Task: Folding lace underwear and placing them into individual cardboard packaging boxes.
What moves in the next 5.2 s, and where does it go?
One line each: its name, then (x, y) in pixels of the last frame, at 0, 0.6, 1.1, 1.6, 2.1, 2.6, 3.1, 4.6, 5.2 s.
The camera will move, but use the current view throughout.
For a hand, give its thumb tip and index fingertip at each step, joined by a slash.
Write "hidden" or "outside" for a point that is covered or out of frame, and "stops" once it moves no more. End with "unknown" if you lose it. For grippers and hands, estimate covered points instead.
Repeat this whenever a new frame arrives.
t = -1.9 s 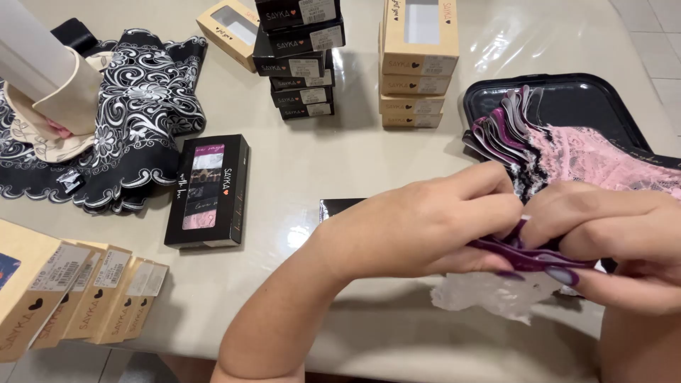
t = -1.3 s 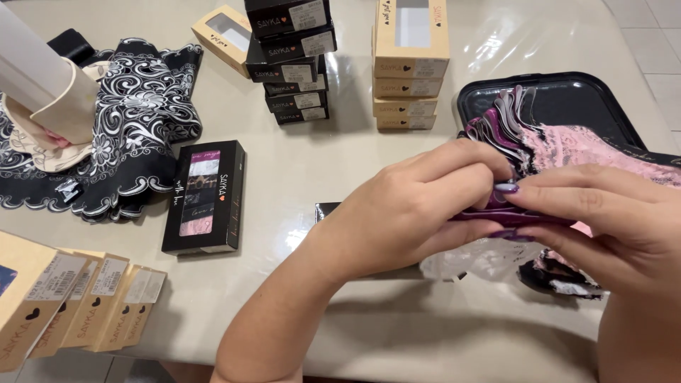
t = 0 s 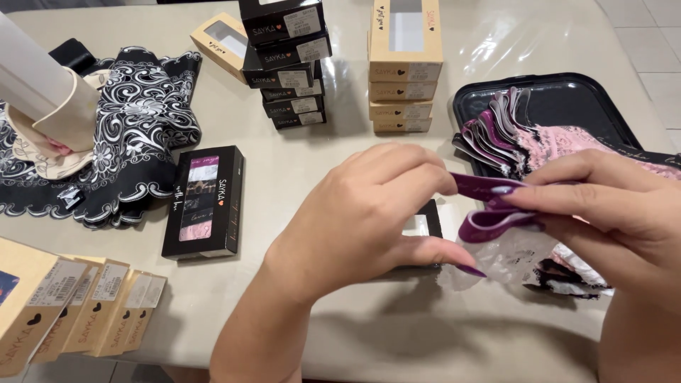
white lace underwear with purple waistband: (509, 232) (501, 209) (507, 219) (514, 232) (515, 205) (563, 178) (551, 177) (477, 262) (482, 261)
left hand: (476, 267)/(446, 192) (472, 208)/(457, 158) (511, 231)/(488, 188) (492, 238)/(514, 217) (479, 229)/(474, 138) (490, 218)/(462, 222) (483, 196)/(481, 137) (416, 235)/(458, 257) (447, 252)/(437, 259)
right hand: (540, 212)/(516, 191) (529, 190)/(518, 169) (521, 221)/(523, 191) (523, 236)/(543, 196) (538, 207)/(541, 162) (614, 147)/(585, 113) (615, 166)/(577, 118) (515, 251)/(492, 248) (503, 245)/(494, 231)

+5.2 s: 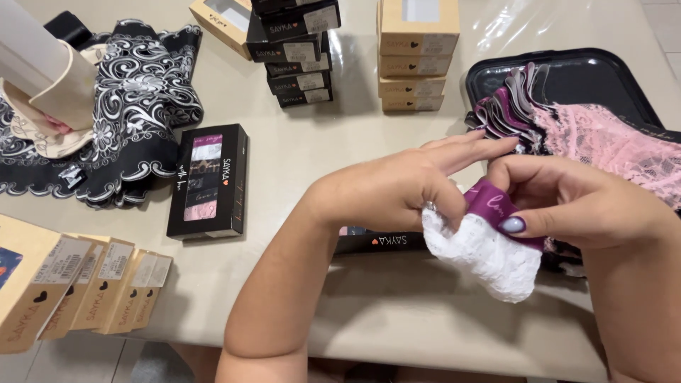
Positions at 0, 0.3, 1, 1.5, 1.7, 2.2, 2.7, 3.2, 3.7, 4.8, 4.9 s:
white lace underwear with purple waistband: (487, 240) (504, 179) (513, 152) (529, 160) (523, 169) (496, 180) (492, 185) (474, 189) (474, 188) (483, 224) (473, 239)
black SAYKA window box with underwear: (383, 234) (383, 234) (405, 192) (421, 165) (425, 171) (433, 176) (438, 181) (434, 180) (436, 181) (468, 243) (459, 251)
left hand: (452, 232)/(441, 238) (413, 188)/(424, 132) (375, 238)/(390, 160) (391, 213)/(411, 148) (398, 208)/(417, 153) (411, 213)/(423, 157) (413, 225)/(426, 161) (408, 219)/(423, 161) (408, 223)/(424, 160) (437, 234)/(432, 168) (435, 237)/(434, 175)
right hand: (510, 224)/(501, 210) (537, 175)/(546, 152) (536, 168)/(528, 143) (539, 185)/(548, 156) (525, 194)/(541, 157) (523, 194)/(539, 166) (533, 193)/(535, 192) (514, 204)/(510, 194) (526, 191)/(524, 163) (558, 208)/(553, 205) (541, 218)/(534, 217)

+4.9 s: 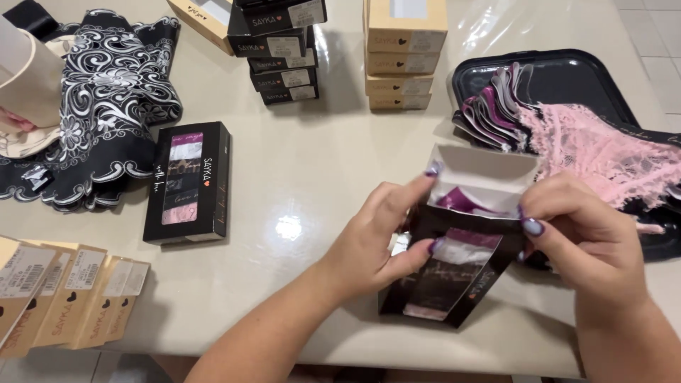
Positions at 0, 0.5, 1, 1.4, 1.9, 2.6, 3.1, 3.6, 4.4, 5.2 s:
white lace underwear with purple waistband: (466, 247) (448, 274) (450, 273) (453, 259) (487, 231) hidden hidden hidden (449, 204) (439, 199)
black SAYKA window box with underwear: (453, 261) (440, 303) (443, 303) (448, 291) (494, 218) (495, 239) (485, 231) (486, 226) (450, 232) (434, 241)
left hand: (428, 246)/(427, 182) (413, 277)/(430, 231) (415, 277)/(425, 232) (422, 274)/(420, 227) (420, 247)/(430, 215) (437, 251)/(446, 226) (428, 243)/(440, 224) (419, 236)/(443, 229) (403, 206)/(396, 162) (393, 192)/(402, 150)
right hand: (533, 224)/(526, 223) (506, 239)/(512, 239) (502, 237)/(482, 238) (507, 219)/(522, 185) (532, 254)/(549, 228) (562, 261)/(559, 244) (539, 269)/(525, 249) (508, 255)/(513, 241) (492, 237)/(531, 164) (495, 210)/(498, 173)

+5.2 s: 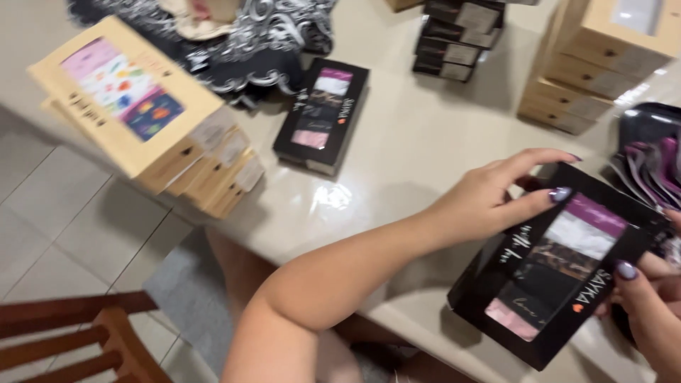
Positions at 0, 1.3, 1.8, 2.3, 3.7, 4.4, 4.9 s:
white lace underwear with purple waistband: (588, 226) (338, 56) (339, 68) (345, 70) stops
black SAYKA window box with underwear: (555, 264) (333, 94) (330, 103) stops
empty black SAYKA window box: hidden hidden hidden outside (644, 278) (667, 243) (653, 256)
right hand: (621, 266)/(642, 230) (372, 73)/(381, 39) (375, 78)/(390, 68) outside (607, 296)/(647, 260) (680, 277)/outside outside

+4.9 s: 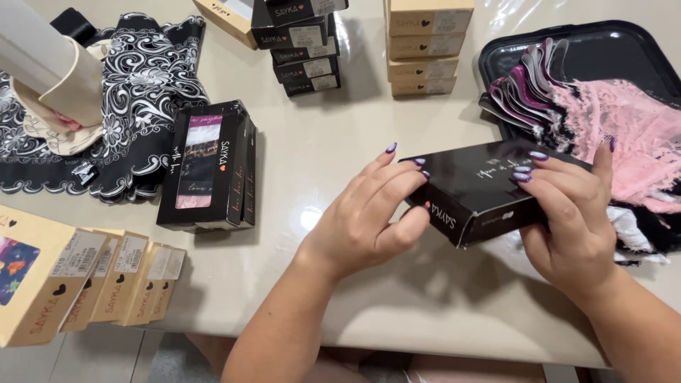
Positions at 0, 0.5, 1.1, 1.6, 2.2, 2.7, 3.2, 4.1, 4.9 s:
empty black SAYKA window box: (492, 189) (452, 222) (474, 223) (496, 214) (493, 222) (499, 200) (496, 266) (469, 280) (469, 280)
pink lace underwear with black waistband: (633, 138) (633, 138) (633, 138) (633, 138) (633, 138) (633, 138) (633, 138) (629, 146) (616, 142)
left hand: (410, 204)/(417, 213) (369, 210)/(383, 208) (408, 224)/(410, 201) (446, 271)/(446, 193) (437, 230)/(440, 222) (439, 224)/(433, 175) (457, 222)/(433, 165) (429, 204)/(418, 173) (423, 194)/(428, 167)
right hand: (548, 206)/(526, 182) (518, 227)/(506, 198) (486, 235)/(536, 202) (518, 247)/(524, 230) (524, 244)/(585, 206) (516, 239)/(592, 200) (647, 175)/(617, 156) outside outside/(640, 97)

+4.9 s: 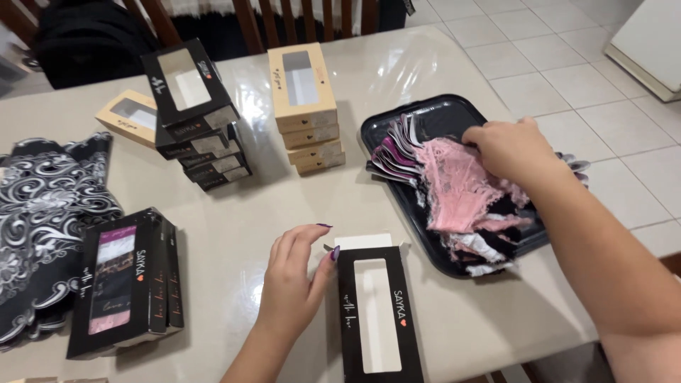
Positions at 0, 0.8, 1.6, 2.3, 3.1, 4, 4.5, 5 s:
pink lace underwear with black waistband: (466, 179) (386, 258) (378, 248) (380, 243) (394, 245) (395, 233) (404, 229) (406, 240)
left hand: (329, 256)/(329, 233) (363, 239)/(362, 238) (328, 232)/(310, 209) (316, 234)/(335, 217) (319, 242)/(361, 220) (339, 227)/(332, 233) (342, 232)/(350, 234) (350, 247)/(366, 251)
right hand: (492, 152)/(468, 146) (419, 236)/(401, 214) (422, 234)/(434, 213) (429, 217)/(426, 212) (429, 231)/(417, 214) (438, 210)/(433, 205) (441, 196)/(447, 194) (455, 210)/(436, 198)

